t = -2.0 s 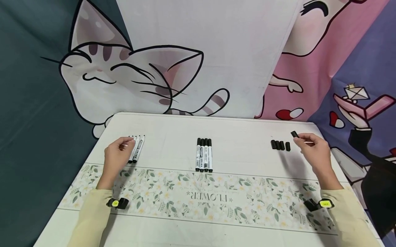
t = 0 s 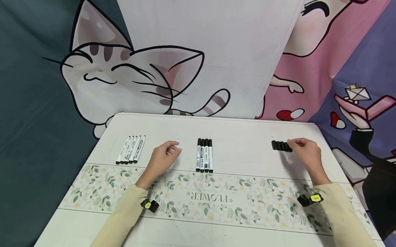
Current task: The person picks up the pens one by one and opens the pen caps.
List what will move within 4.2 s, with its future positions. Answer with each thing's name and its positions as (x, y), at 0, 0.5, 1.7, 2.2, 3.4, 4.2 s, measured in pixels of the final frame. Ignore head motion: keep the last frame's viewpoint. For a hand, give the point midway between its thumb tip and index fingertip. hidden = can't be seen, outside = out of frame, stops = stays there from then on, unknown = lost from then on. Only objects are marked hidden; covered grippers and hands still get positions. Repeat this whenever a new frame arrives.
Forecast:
white marker pen: (198, 156) (198, 156) (198, 155) (198, 154) (202, 164) (202, 169)
black marker cap: (199, 142) (199, 142) (198, 142) (200, 141) (213, 156) (217, 162)
left hand: (179, 147) (194, 150) (198, 155) (196, 156) (199, 167) (202, 170)
right hand: (291, 141) (263, 141) (230, 161) (225, 161) (224, 155) (214, 164)

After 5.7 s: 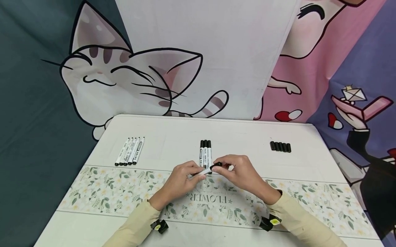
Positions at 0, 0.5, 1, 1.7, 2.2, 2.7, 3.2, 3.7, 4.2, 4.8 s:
white marker pen: (205, 172) (203, 171) (200, 171) (180, 156) (161, 147) (132, 139) (117, 142) (115, 145) (117, 150) (119, 152)
black marker cap: (217, 165) (217, 164) (220, 160) (235, 149) (243, 148) (251, 147) (264, 144) (274, 144) (284, 143) (291, 142)
left hand: (205, 174) (205, 173) (201, 172) (179, 162) (160, 152) (128, 143) (113, 144) (111, 146) (114, 148) (117, 148)
right hand: (212, 169) (213, 167) (217, 163) (234, 152) (243, 150) (251, 148) (264, 146) (276, 145) (287, 145) (294, 144)

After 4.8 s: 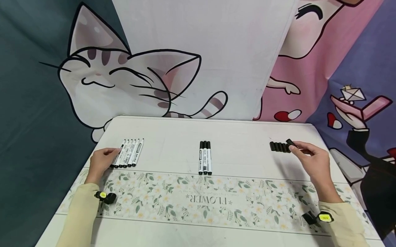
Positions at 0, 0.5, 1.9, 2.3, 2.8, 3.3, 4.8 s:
left hand: (116, 150) (114, 148) (169, 153) (178, 154) (193, 154) (200, 158) (195, 159)
right hand: (294, 145) (297, 143) (295, 148) (298, 147) (288, 141) (258, 143) (229, 150)

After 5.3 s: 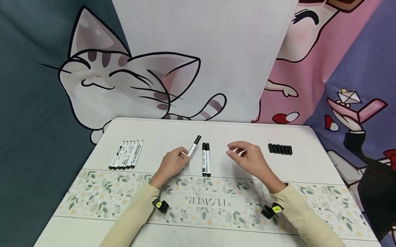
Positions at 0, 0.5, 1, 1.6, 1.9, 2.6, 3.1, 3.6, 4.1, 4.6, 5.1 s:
white marker pen: (191, 151) (191, 151) (196, 160) (196, 166) (197, 167) (200, 171) (202, 173) (203, 173) (203, 174) (202, 174) (195, 173)
black marker cap: (197, 139) (201, 142) (209, 153) (210, 158) (212, 159) (213, 164) (214, 166) (214, 167) (214, 168) (215, 168) (216, 164)
left hand: (188, 156) (188, 155) (193, 164) (196, 168) (198, 169) (201, 174) (202, 175) (202, 176) (202, 176) (202, 177) (198, 175)
right hand: (227, 149) (225, 146) (214, 151) (209, 160) (209, 161) (210, 167) (211, 170) (212, 171) (212, 171) (213, 171) (215, 168)

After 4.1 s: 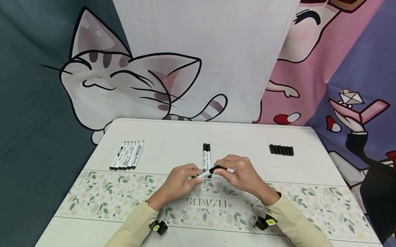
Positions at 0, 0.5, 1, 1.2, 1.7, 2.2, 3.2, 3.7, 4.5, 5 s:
white marker pen: (204, 175) (203, 175) (196, 174) (194, 172) (183, 162) (159, 148) (119, 144) (116, 150) (114, 155) hidden
black marker cap: (215, 169) (215, 169) (217, 165) (220, 162) (230, 157) (236, 153) (252, 150) (262, 149) (278, 143) (285, 140)
left hand: (203, 177) (203, 178) (199, 176) (196, 175) (182, 166) (156, 154) (115, 146) (111, 151) (111, 153) (114, 149)
right hand: (212, 171) (213, 172) (216, 169) (219, 166) (230, 159) (237, 156) (254, 153) (264, 152) (281, 145) (289, 142)

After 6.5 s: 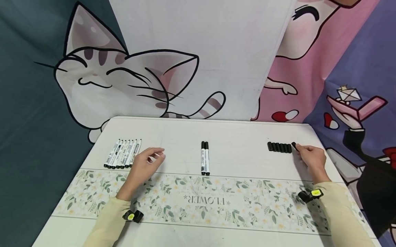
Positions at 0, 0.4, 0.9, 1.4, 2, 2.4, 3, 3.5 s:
left hand: (163, 154) (173, 157) (182, 155) (194, 153) (203, 156) (204, 158) (203, 158) (197, 158)
right hand: (299, 147) (298, 147) (297, 143) (275, 137) (248, 146) (234, 151) (230, 151) (229, 151)

